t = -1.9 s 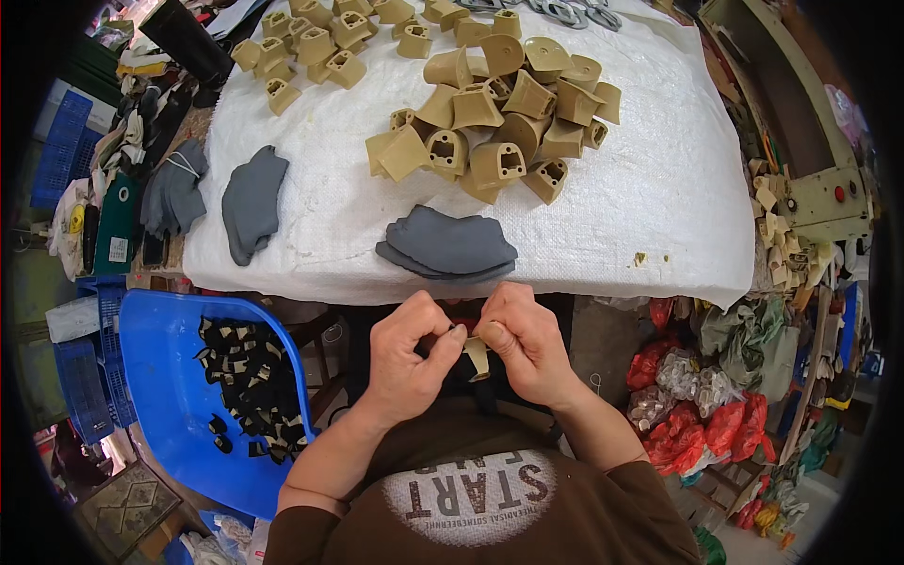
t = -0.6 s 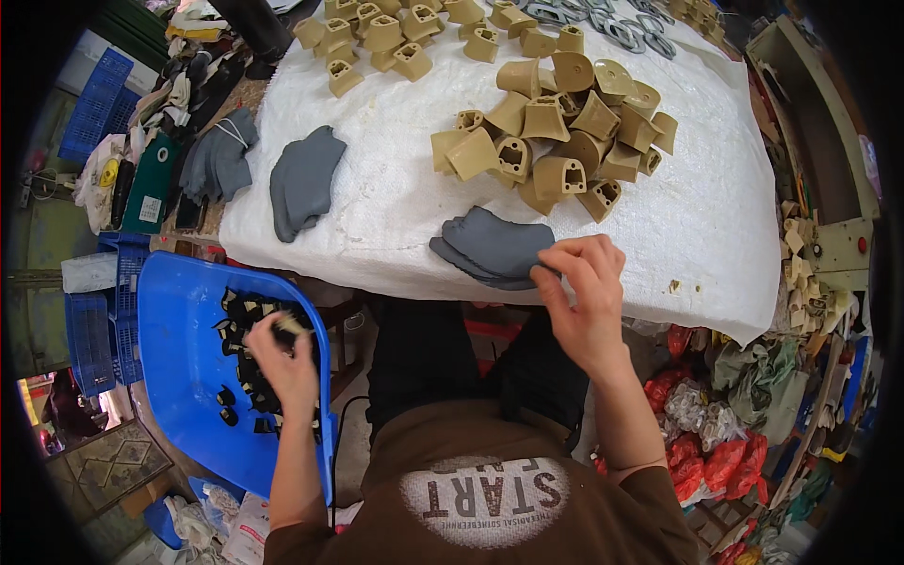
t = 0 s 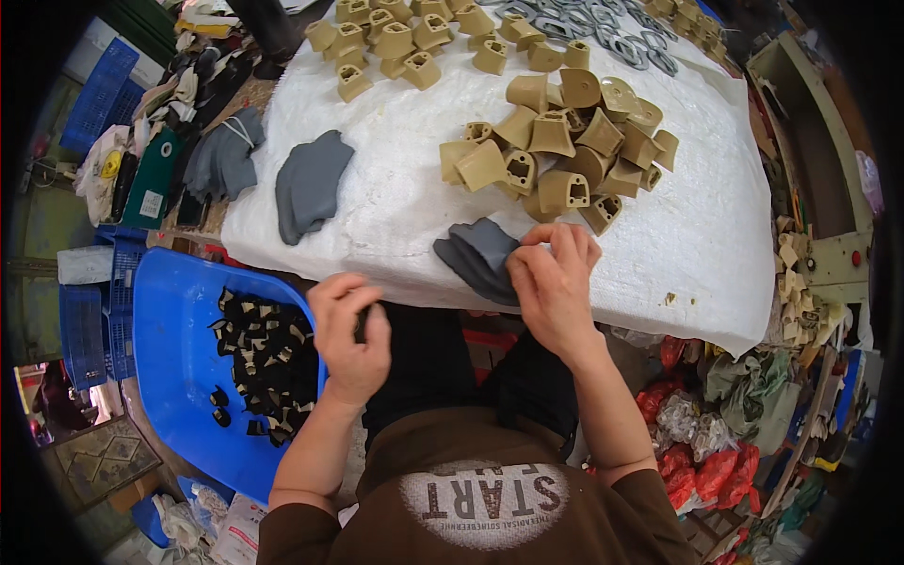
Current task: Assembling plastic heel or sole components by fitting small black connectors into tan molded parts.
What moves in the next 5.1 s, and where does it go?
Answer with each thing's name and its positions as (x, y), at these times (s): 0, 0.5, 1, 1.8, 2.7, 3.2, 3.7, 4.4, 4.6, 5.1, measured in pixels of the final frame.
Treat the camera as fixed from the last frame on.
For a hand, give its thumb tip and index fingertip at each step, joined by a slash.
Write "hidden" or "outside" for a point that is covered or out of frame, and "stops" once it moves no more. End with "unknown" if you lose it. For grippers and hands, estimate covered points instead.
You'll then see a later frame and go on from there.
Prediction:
tan plastic heel: (602, 213) (602, 213) (602, 213) (622, 277) (561, 349) (559, 337) (550, 327) (540, 347) (559, 345) (537, 361)
dark gray heel cover: (490, 247) (582, 235) (509, 284) (497, 294) (503, 315) (503, 317) (523, 322) (533, 352) (540, 347) (524, 357)
left hand: (373, 309)/(374, 293) (485, 289)/(496, 275) (508, 274)/(539, 264) (485, 295)/(510, 264) (516, 334)/(548, 292) (492, 325)/(516, 290) (531, 355)/(536, 294) (536, 368)/(550, 334) (516, 352)/(515, 300) (539, 394)/(520, 372)
right hand: (517, 266)/(522, 262) (600, 259)/(596, 255) (576, 264)/(600, 243) (595, 297)/(628, 257) (531, 376)/(579, 328) (532, 360)/(573, 320) (534, 351)/(551, 316) (525, 381)/(545, 342) (529, 375)/(558, 328) (516, 394)/(534, 345)

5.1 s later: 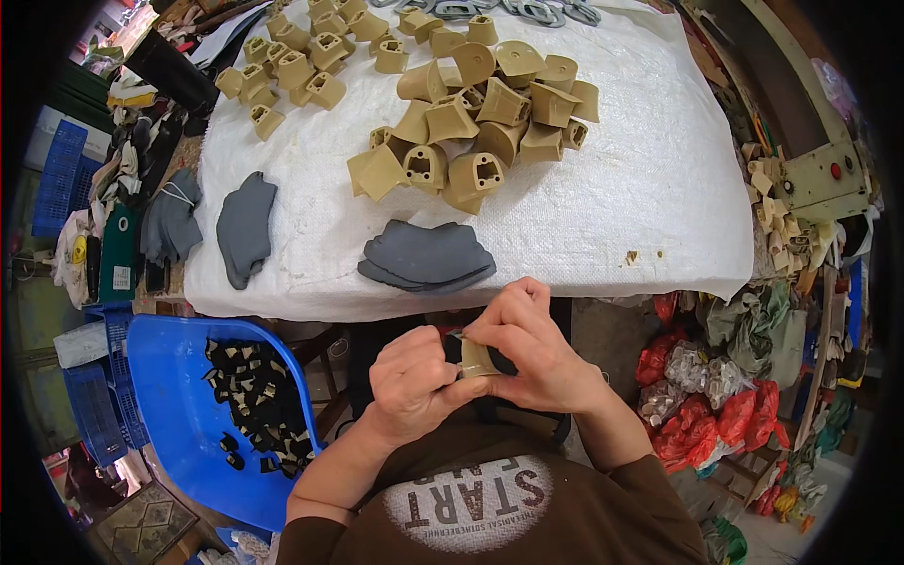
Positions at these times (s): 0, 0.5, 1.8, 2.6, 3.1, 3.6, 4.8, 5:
tan plastic heel: (476, 357) (455, 344) (460, 335) (467, 335) (472, 333) (475, 354) (469, 331) (467, 336)
dark gray heel cover: (473, 353) (446, 349) (482, 330) (477, 323) (459, 329) (470, 342) (456, 322) (456, 330)
left hand: (491, 389)/(465, 371) (458, 364)/(461, 325) (448, 337)/(467, 290) (438, 308)/(496, 308) (463, 330)/(491, 328) (462, 345)/(488, 314) (467, 345)/(467, 295) (462, 350)/(468, 303)
right hand: (472, 392)/(475, 341) (475, 424)/(474, 341) (518, 343)/(514, 297) (483, 357)/(477, 338) (536, 353)/(521, 295) (480, 377)/(459, 324) (478, 344)/(452, 300) (472, 348)/(452, 306)

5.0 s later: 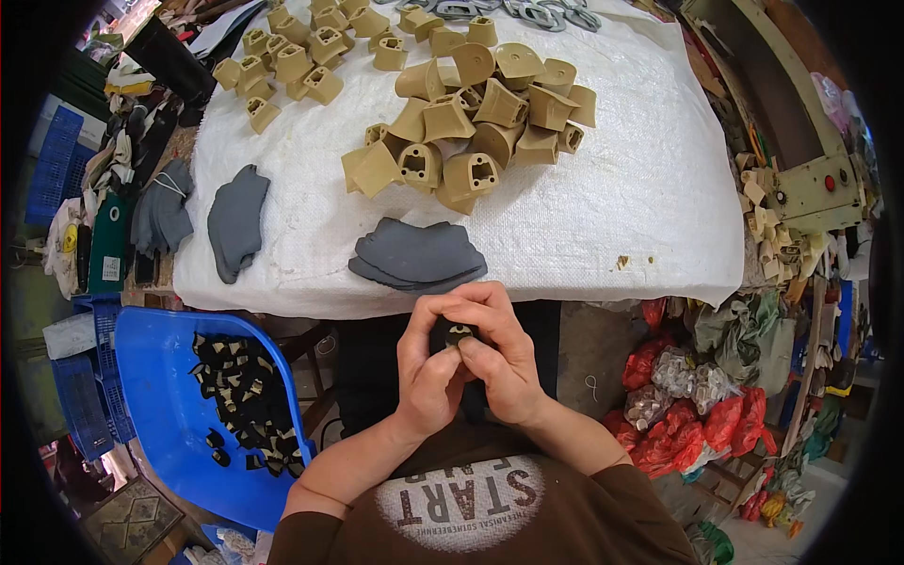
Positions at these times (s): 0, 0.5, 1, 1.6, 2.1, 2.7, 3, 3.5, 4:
tan plastic heel: (458, 336) (442, 322) (455, 326) (476, 363) (464, 343) (477, 333) (466, 357) (447, 338) (386, 347)
dark gray heel cover: (446, 331) (453, 312) (443, 315) (464, 349) (463, 321) (465, 336) (458, 360) (433, 337) (372, 349)
left hand: (452, 350)/(458, 303) (455, 327)/(421, 268) (448, 332)/(451, 286) (475, 356)/(489, 319) (448, 320)/(465, 301) (438, 322)/(446, 291) (450, 333)/(442, 344) (461, 365)/(442, 314) (395, 372)/(379, 313)
right hand: (462, 349)/(443, 306) (448, 353)/(455, 284) (472, 341)/(462, 292) (471, 341)/(458, 339) (476, 338)/(452, 301) (486, 320)/(492, 320) (469, 330)/(475, 333) (472, 330)/(464, 324) (433, 341)/(431, 324)

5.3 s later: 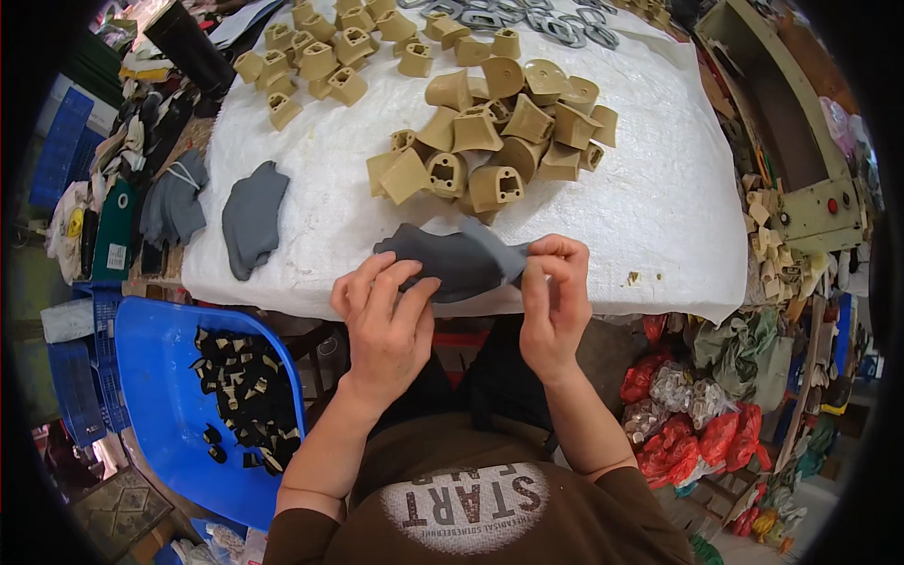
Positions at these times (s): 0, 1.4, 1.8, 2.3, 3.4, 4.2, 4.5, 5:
dark gray heel cover: (483, 251) (511, 244) (508, 246) (416, 266) (506, 260) (454, 314) (440, 326) (444, 324)
tan plastic heel: (496, 186) (496, 186) (496, 186) (494, 187) (599, 260) (507, 364) (487, 361) (488, 340)
tan plastic heel: (477, 212) (477, 212) (477, 212) (477, 212) (556, 250) stops
left hand: (424, 305)/(430, 287) (432, 296)/(441, 270) (434, 303)/(439, 259) (397, 271)/(434, 246) (504, 268)/(526, 242) (442, 322)/(472, 284) (438, 336)/(475, 294) (436, 338)/(466, 290)
right hand: (518, 271)/(527, 260) (546, 267)/(553, 259) (532, 271)/(545, 261) (492, 218)/(503, 180) (596, 265)/(607, 247) (496, 390)/(530, 325) (477, 389)/(504, 337) (477, 364)/(503, 315)

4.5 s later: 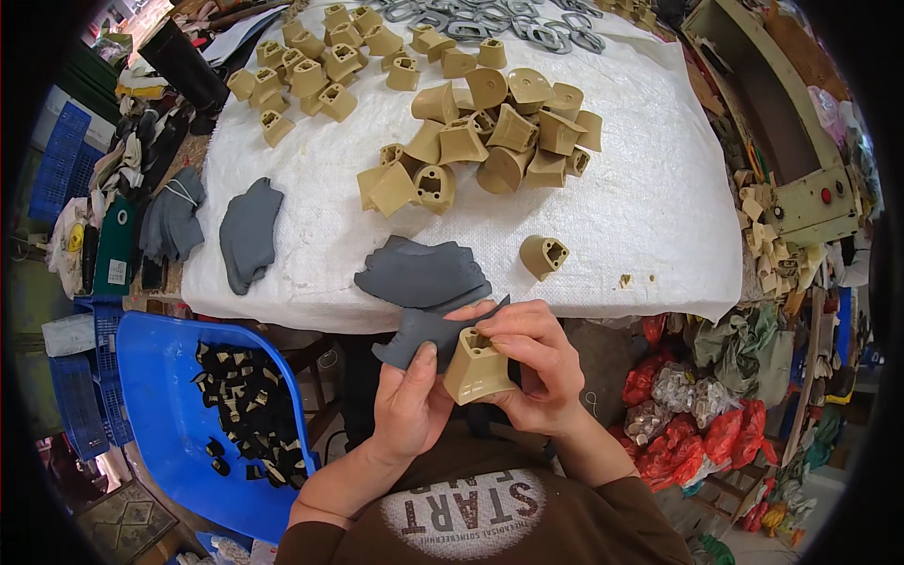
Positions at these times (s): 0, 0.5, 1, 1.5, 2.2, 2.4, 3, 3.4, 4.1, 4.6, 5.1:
dark gray heel cover: (431, 335) (434, 333) (459, 326) (470, 343) (516, 352) (514, 358) (471, 359) (487, 332) (469, 328) (481, 357) (482, 340)
tan plastic heel: (476, 367) (478, 347) (484, 333) (488, 344) (508, 349) (505, 357) (475, 360) (469, 352) (452, 327) (488, 366) (467, 348)
left hand: (429, 344)/(465, 303) (427, 347)/(456, 299) (447, 348)/(457, 310) (448, 340)/(483, 324) (470, 370)/(469, 344) (487, 384)/(479, 362) (472, 377)/(478, 339) (470, 366)/(467, 312) (457, 339)/(458, 318) (486, 371)/(493, 310) (447, 324)/(485, 301)
right hand: (469, 396)/(492, 343) (469, 371)/(491, 322) (487, 362)/(490, 319) (485, 368)/(498, 325) (489, 377)/(505, 328) (486, 385)/(500, 339) (484, 388)/(481, 357) (504, 351)/(509, 318) (472, 375)/(471, 332) (496, 393)/(474, 331) (496, 367)/(488, 336)

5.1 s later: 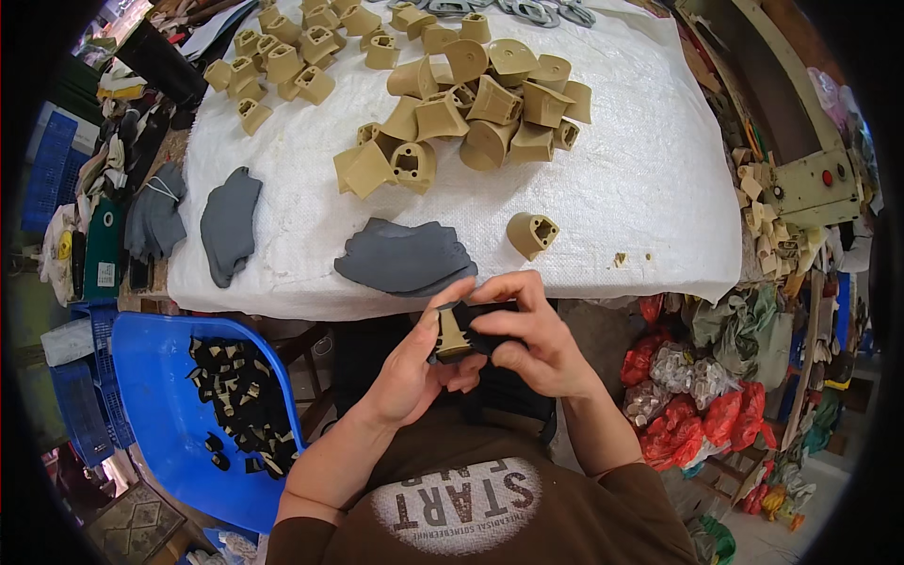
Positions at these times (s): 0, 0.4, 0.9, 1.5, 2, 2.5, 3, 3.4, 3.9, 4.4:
dark gray heel cover: (469, 325) (478, 334) (456, 330) (474, 356) (458, 328) (470, 299) (478, 342) (464, 333) (451, 317) (457, 338)
tan plastic heel: (452, 333) (467, 335) (467, 340) (490, 365) (473, 338) (483, 311) (480, 359) (472, 352) (456, 340) (469, 333)
left hand: (431, 309)/(472, 283) (458, 331)/(489, 325) (456, 335)/(474, 301) (489, 391)/(495, 324) (453, 342)/(468, 283) (463, 346)/(447, 281) (466, 365)/(483, 308) (467, 349)/(478, 307) (436, 324)/(456, 302) (432, 328)/(434, 293)
right hand: (485, 353)/(474, 321) (488, 364)/(483, 324) (464, 374)/(453, 305) (474, 313)/(464, 332) (484, 333)/(459, 296) (491, 323)/(480, 269) (491, 321)/(476, 314) (472, 340)/(448, 320) (458, 334)/(438, 298) (475, 322)/(478, 320)

